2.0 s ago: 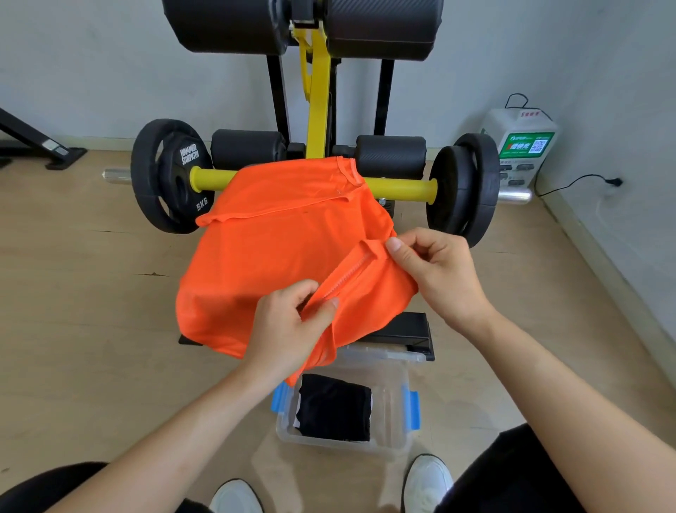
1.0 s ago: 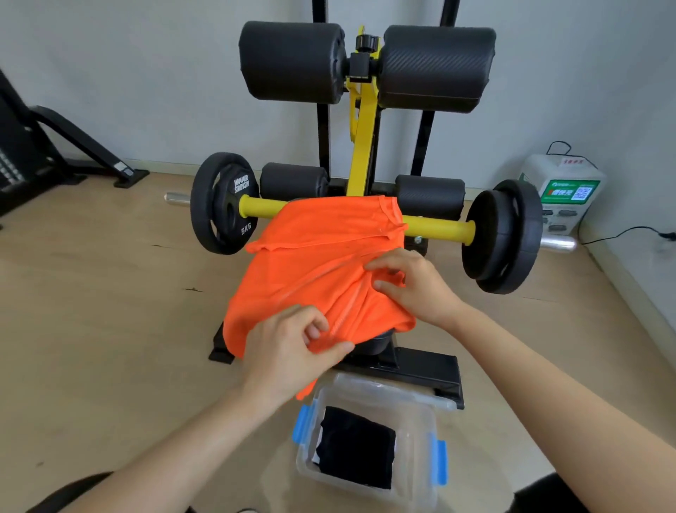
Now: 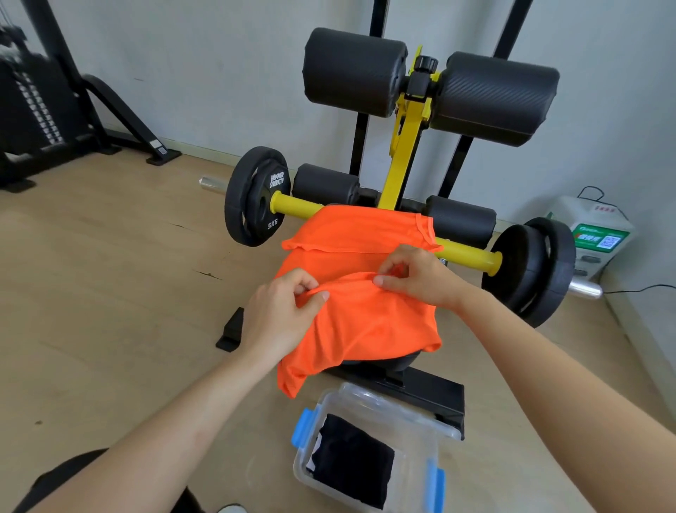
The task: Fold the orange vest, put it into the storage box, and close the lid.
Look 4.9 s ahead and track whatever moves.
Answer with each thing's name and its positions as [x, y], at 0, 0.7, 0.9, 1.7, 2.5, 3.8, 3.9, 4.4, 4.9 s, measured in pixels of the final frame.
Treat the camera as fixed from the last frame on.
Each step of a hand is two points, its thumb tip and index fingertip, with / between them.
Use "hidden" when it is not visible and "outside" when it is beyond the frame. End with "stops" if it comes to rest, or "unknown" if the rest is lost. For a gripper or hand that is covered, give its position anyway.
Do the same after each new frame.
orange vest: [359, 288] [357, 291] [351, 286] [368, 270] [370, 273] [378, 278] [381, 280] [384, 307] [390, 285]
left hand: [325, 292]/[317, 294] [299, 284]/[293, 290] [299, 252]/[298, 258] [332, 302]/[329, 286] [281, 338]/[300, 310] [379, 331]/[375, 320] [378, 331]/[376, 325] [389, 330]/[392, 330] [410, 235]/[405, 234]
right hand: [378, 283]/[381, 279] [423, 290]/[432, 286] [425, 267]/[428, 260] [429, 307]/[425, 284] [425, 330]/[427, 330] [483, 342]/[487, 340] [495, 338]/[500, 339] [520, 342]/[521, 344] [492, 296]/[492, 296]

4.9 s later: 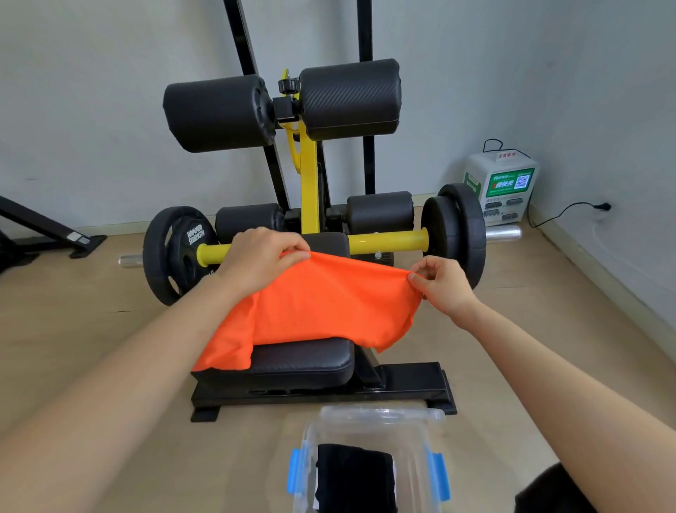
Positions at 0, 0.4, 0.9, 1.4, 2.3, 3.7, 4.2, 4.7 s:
orange vest: [312, 304] [300, 306] [277, 305] [260, 305] [270, 298] [293, 293] [283, 289] [277, 291]
left hand: [308, 251]/[306, 252] [286, 276]/[286, 266] [243, 351]/[236, 324] [202, 289]/[202, 285] [215, 335]/[215, 328] [252, 265]/[252, 251] [226, 312]/[218, 297] [219, 304]/[214, 292]
right hand: [411, 277]/[410, 277] [346, 305]/[342, 289] [297, 327]/[295, 300] [297, 327]/[298, 295] [301, 322]/[304, 291] [331, 271]/[333, 255] [314, 324]/[313, 294] [309, 329]/[306, 307]

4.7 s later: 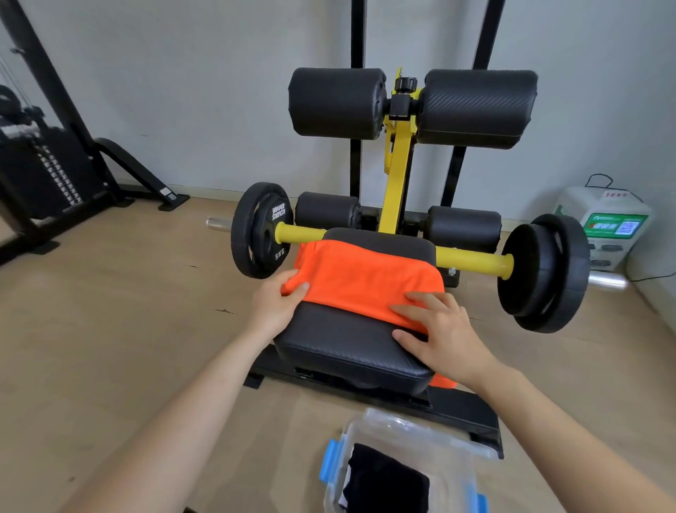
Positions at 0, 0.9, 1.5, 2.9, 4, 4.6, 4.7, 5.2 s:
orange vest: [364, 283] [357, 279] [325, 291] [377, 294] [368, 297] [346, 298] [341, 301] [386, 307]
left hand: [306, 283]/[301, 270] [306, 283]/[289, 258] [251, 275]/[233, 236] [382, 337]/[387, 308] [330, 310]/[306, 300] [300, 283]/[298, 266] [298, 277]/[295, 260] [378, 316]/[382, 296]
right hand: [395, 330]/[391, 307] [381, 335]/[378, 305] [360, 316]/[372, 303] [439, 327]/[426, 288] [410, 327]/[409, 309] [389, 357]/[379, 321] [388, 360]/[376, 328] [398, 349]/[392, 319]

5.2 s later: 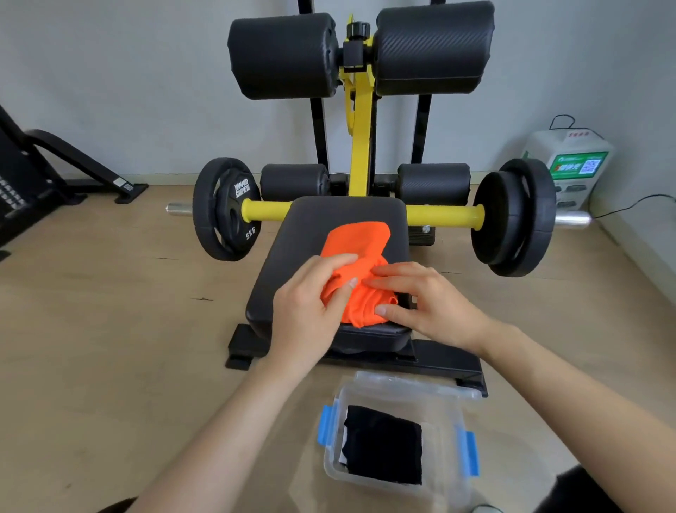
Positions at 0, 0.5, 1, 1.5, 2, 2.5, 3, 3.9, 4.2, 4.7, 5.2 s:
orange vest: [357, 270] [358, 274] [356, 284] [361, 285] [369, 305] [431, 429] [418, 478] [382, 445] stops
clear plastic box lid with blue handle: [416, 386] [416, 386] [416, 386] [416, 386] [416, 386] [416, 386] [416, 386] [416, 386] [416, 386] [416, 386] [401, 381]
left hand: [349, 279]/[351, 259] [386, 333]/[381, 310] [339, 292]/[320, 293] [338, 287]/[332, 260] [335, 286]/[328, 261] [353, 372]/[343, 329] outside/[391, 445] [345, 456]/[339, 431] [369, 479]/[364, 453] [369, 479]/[365, 459] [372, 486]/[364, 460]
right hand: [374, 309]/[366, 281] [401, 281]/[386, 260] [382, 294]/[369, 270] [376, 291]/[378, 238] [397, 300]/[391, 256] [456, 421]/[441, 388] [433, 473]/[410, 448] [422, 459]/[414, 424] [393, 478]/[393, 452] [404, 427]/[403, 419] [430, 390]/[432, 383]

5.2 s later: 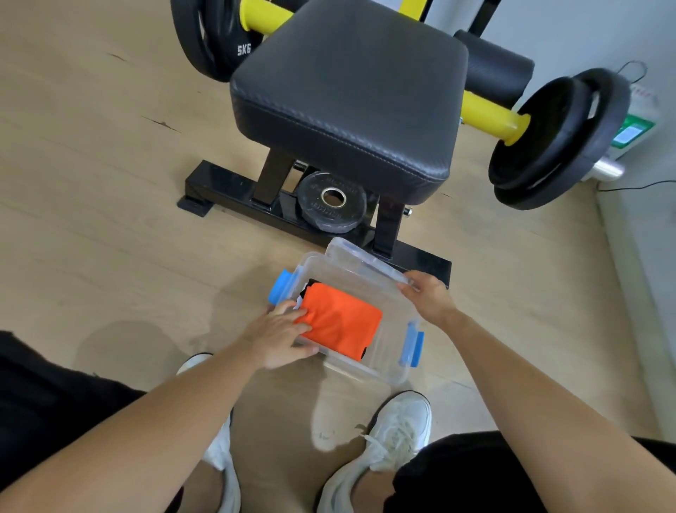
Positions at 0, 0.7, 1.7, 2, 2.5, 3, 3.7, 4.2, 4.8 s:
clear plastic box lid with blue handle: [375, 265] [371, 297] [352, 312] [351, 313] [351, 310] [351, 308] [352, 307] [352, 308] [352, 295]
left hand: [318, 347]/[311, 327] [286, 267]/[283, 257] [314, 339]/[304, 300] [316, 340]/[307, 299] [319, 341]/[306, 299] [318, 338]/[305, 299] [295, 313]/[284, 299] [290, 315]/[290, 288] [305, 296]/[311, 280]
right hand: [400, 283]/[403, 279] [369, 342]/[380, 329] [386, 344]/[402, 318] [397, 344]/[415, 314] [403, 343]/[421, 315] [408, 341]/[415, 311] [354, 350]/[356, 331] [352, 349]/[355, 331] [363, 318]/[363, 306]

